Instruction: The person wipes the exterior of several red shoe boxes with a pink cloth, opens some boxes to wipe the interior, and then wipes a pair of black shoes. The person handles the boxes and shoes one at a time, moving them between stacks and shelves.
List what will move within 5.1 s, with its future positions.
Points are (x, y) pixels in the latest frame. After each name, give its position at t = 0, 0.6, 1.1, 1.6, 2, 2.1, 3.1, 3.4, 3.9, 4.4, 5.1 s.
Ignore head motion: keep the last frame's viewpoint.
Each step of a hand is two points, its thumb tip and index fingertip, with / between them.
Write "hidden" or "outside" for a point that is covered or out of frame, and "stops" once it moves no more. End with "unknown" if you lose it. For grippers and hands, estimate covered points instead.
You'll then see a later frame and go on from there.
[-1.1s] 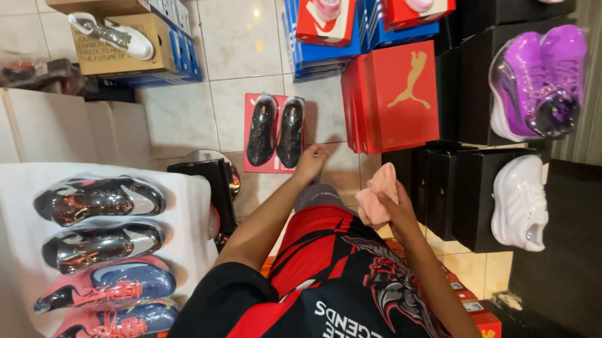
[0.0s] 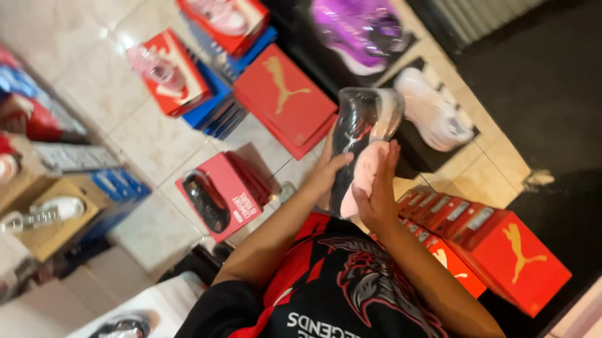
pink cloth: (365, 177) (452, 237) outside outside outside outside outside outside (588, 240) (584, 245) (504, 301)
plastic-wrapped black sneaker: (361, 141) (487, 175) (583, 245) outside (594, 217) (589, 224) outside outside outside (588, 207) (581, 288)
left hand: (351, 155)/(333, 126) (472, 203)/(470, 160) (565, 248)/(579, 186) (587, 226)/outside (585, 223)/(577, 202) (588, 222)/(583, 202) outside outside (560, 174)/(575, 240) outside/(579, 173) (556, 290)/(591, 275)
right hand: (352, 189)/(375, 151) (445, 249)/(464, 223) outside (586, 259)/outside outside outside outside outside outside (559, 272)/(562, 260) (505, 303)/(499, 298)

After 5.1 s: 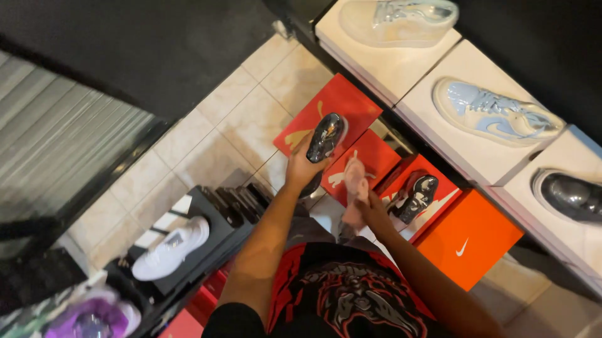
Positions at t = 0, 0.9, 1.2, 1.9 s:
pink cloth: (355, 190) (365, 161) (366, 152) (291, 249)
plastic-wrapped black sneaker: (322, 150) (335, 126) (337, 126) (244, 190)
left hand: (332, 158)/(314, 127) (344, 139)/(329, 110) (346, 136)/(332, 112) (276, 269)/(267, 258)
right hand: (352, 198)/(355, 187) (365, 163)/(375, 154) (361, 158)/(371, 146) (310, 251)/(297, 232)

